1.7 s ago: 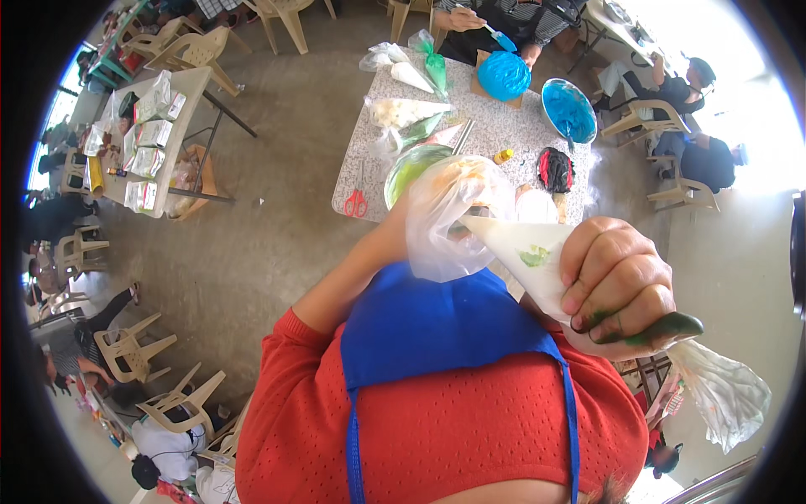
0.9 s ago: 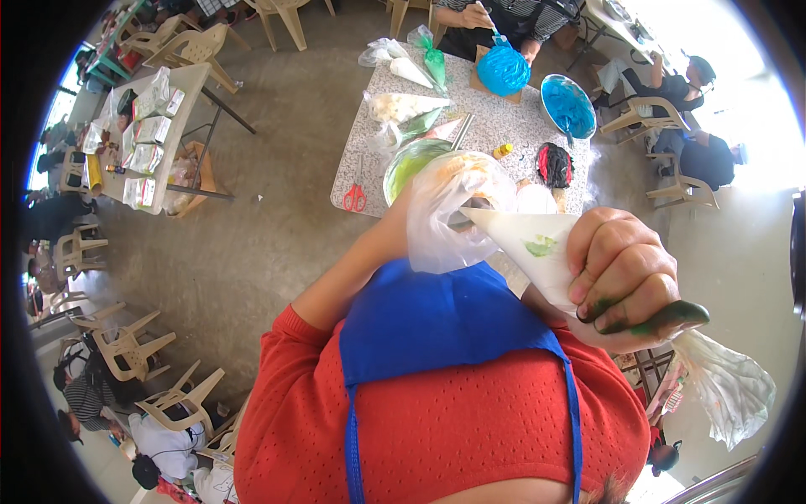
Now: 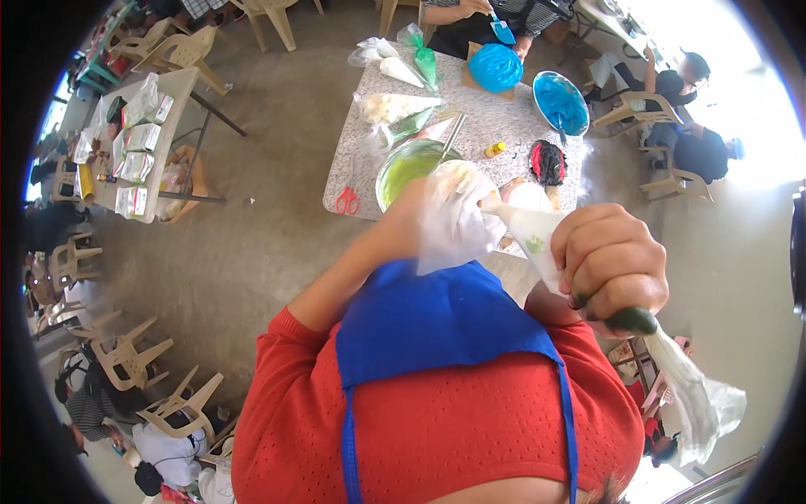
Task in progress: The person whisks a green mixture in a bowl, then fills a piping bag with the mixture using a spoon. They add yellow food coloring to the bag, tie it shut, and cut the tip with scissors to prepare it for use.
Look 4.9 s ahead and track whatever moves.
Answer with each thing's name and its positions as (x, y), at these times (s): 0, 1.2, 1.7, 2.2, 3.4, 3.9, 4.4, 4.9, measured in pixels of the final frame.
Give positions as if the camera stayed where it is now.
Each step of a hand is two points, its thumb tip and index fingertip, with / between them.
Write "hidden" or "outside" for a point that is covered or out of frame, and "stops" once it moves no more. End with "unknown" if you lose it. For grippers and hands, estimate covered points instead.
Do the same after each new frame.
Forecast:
white frosting piping bag: (549, 249) (541, 86) (397, 80) (410, 87) stops
clear open piping bag: (458, 214) (336, 193) (309, 225) (343, 192) (353, 178) (357, 183) stops
small yellow food coloring bottle: (494, 150) (494, 150) (494, 150) (494, 150) (494, 150) (494, 150) (492, 150) (511, 137)
yellow bottle cap: (501, 146) (501, 146) (501, 146) (501, 146) (501, 146) (501, 146) (497, 147) (522, 137)
left hand: (477, 236)/(479, 198) (359, 197)/(351, 174) (328, 230)/(313, 211) (367, 210)/(356, 182) (360, 185)/(356, 176) (360, 200)/(355, 189) (354, 197)/(345, 188) (352, 189)/(344, 187)
right hand: (628, 342)/(597, 300) (540, 71)/(524, 76) (419, 77)/(417, 76) (443, 87)/(446, 80) (460, 199)/(463, 194) (496, 156)/(503, 142) (494, 157)/(500, 150) (516, 149)/(523, 140)

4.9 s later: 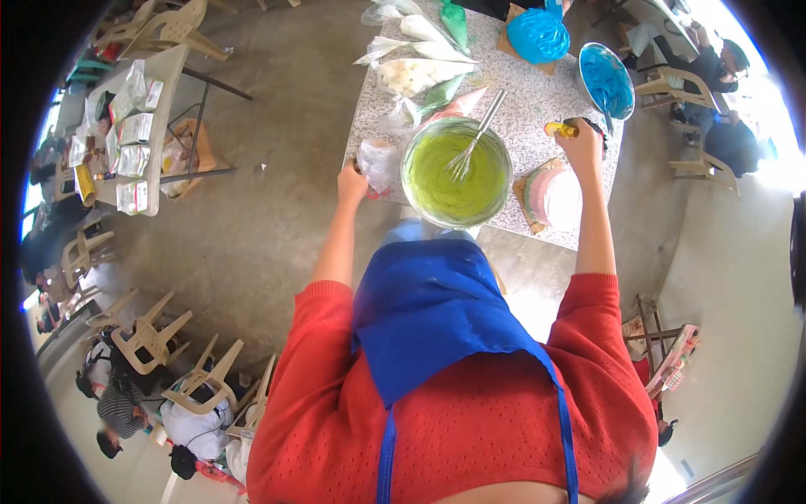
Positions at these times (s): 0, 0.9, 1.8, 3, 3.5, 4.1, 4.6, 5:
small yellow food coloring bottle: (558, 129) (478, 241) (481, 253) (533, 353) (540, 365) (540, 367) (547, 369) (546, 363)
yellow bottle cap: (572, 131) (491, 243) (503, 257) (587, 394) (583, 396) (577, 392) (578, 381) (578, 379)
left hand: (370, 166)/(361, 162) (479, 233)/(477, 195) (478, 233)/(475, 207) (480, 278)/(486, 238) (464, 268)/(493, 251) (465, 262)/(498, 251) (475, 253)/(501, 248) (475, 252)/(503, 242)
right hand: (558, 134)/(567, 124) (475, 225)/(493, 189) (512, 250)/(516, 225) (529, 309)/(563, 297) (521, 304)/(559, 303) (515, 299)/(553, 296) stops

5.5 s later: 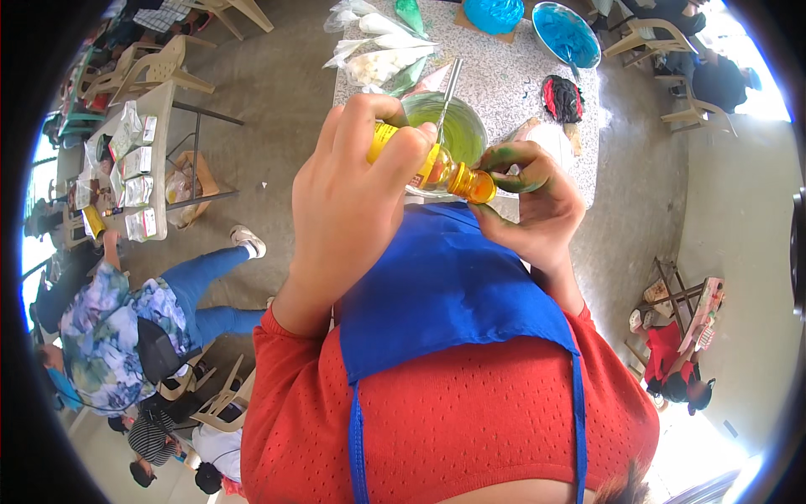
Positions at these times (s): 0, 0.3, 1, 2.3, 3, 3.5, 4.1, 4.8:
small yellow food coloring bottle: (423, 161) (424, 162) (426, 137) (452, 183) (487, 106) (505, 95) stops
yellow bottle cap: (480, 186) (479, 188) (479, 167) (500, 209) (613, 159) (667, 170) (677, 170) (634, 129)
left hand: (390, 164)/(423, 132) (409, 154)/(426, 136) (393, 144)/(425, 111) (408, 184)/(447, 156) (502, 126)/(485, 96) (508, 105)/(507, 92) (538, 96)/(553, 83) (650, 286)/(660, 256)
right hand: (470, 205)/(507, 188) (468, 204)/(505, 190) (469, 185)/(502, 171) (487, 226)/(527, 213) (599, 180)/(625, 145) (660, 179)/(671, 163) (673, 178)/(680, 163) (631, 154)/(639, 118)

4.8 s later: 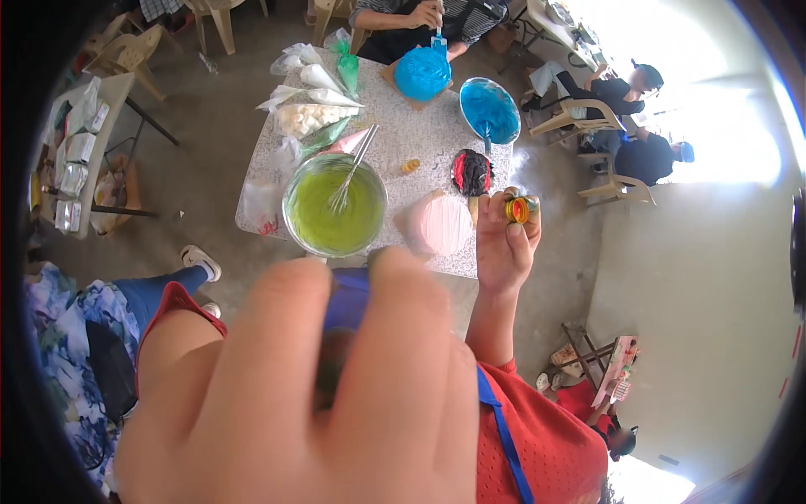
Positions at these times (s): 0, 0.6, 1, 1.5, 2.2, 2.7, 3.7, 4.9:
clear open piping bag: (261, 205) (261, 205) (271, 198) (268, 195) (299, 240) (307, 256) (304, 260) (301, 241)
yellow bottle cap: (516, 210) (501, 211) (490, 205) (463, 195) (328, 221) (312, 260) (293, 260) (360, 218)
left hand: (475, 369)/(490, 341) (230, 240)/(217, 222) (276, 223)/(258, 209) (269, 203)/(264, 199) (289, 239)/(298, 196) (303, 264)/(312, 209) (312, 271)/(316, 219) (306, 257)/(303, 202)
right hand: (509, 235)/(524, 199) (497, 236)/(502, 200) (485, 230)/(492, 189) (461, 217)/(465, 181) (320, 247)/(332, 201) (320, 273)/(303, 236) (315, 273)/(278, 239) (341, 246)/(375, 208)

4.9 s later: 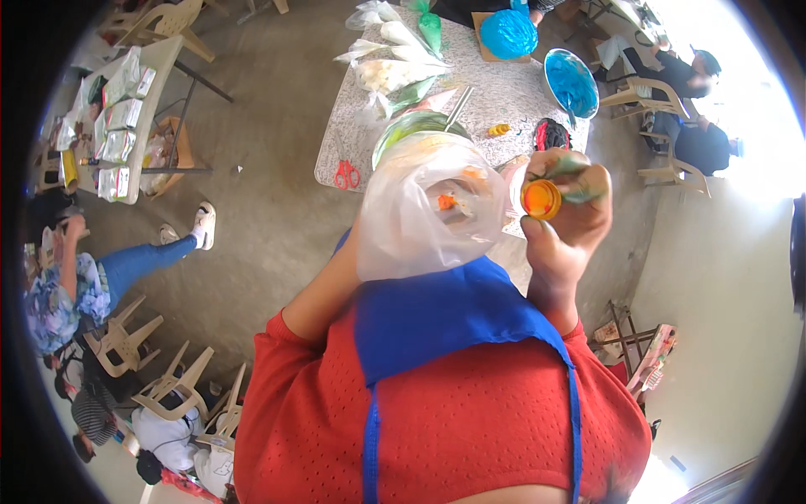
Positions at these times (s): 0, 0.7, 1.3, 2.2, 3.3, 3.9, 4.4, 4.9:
clear open piping bag: (432, 207) hidden hidden (616, 121) (691, 225) (678, 250) (670, 263) (667, 269)
yellow bottle cap: (540, 199) (488, 109) (462, 126) hidden hidden hidden hidden hidden
right hand: (515, 224)/(559, 192) (489, 112)/(496, 101) (470, 127)/(466, 111) (598, 198)/(595, 196) (667, 282)/(663, 280) (679, 285)/(678, 283) (678, 293)/(675, 292) (676, 286)/(677, 285)

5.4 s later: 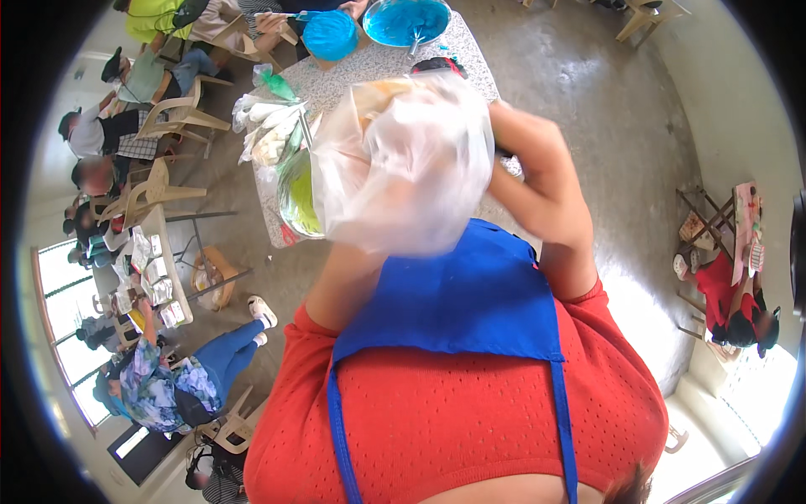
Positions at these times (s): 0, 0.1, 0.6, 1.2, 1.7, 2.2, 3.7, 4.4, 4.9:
clear open piping bag: (402, 164) (397, 169) (367, 149) (399, 169) (435, 187) (438, 215) (266, 159) (157, 120) (180, 93)
left hand: (420, 131)/(404, 89) (411, 126)/(398, 89) (355, 113)/(377, 100) (400, 139)/(397, 106) (452, 153)/(435, 119) (450, 195)/(430, 170) (293, 149)/(284, 127) (172, 109)/(173, 68) (179, 93)/(191, 54)
right hand: (469, 160)/(471, 152) (467, 142)/(467, 133) (461, 187)/(464, 182) (472, 164)/(478, 156) (494, 170)/(480, 156) (463, 208)/(450, 189) (329, 183)/(339, 185) (179, 143)/(202, 118) (200, 85)/(203, 86)

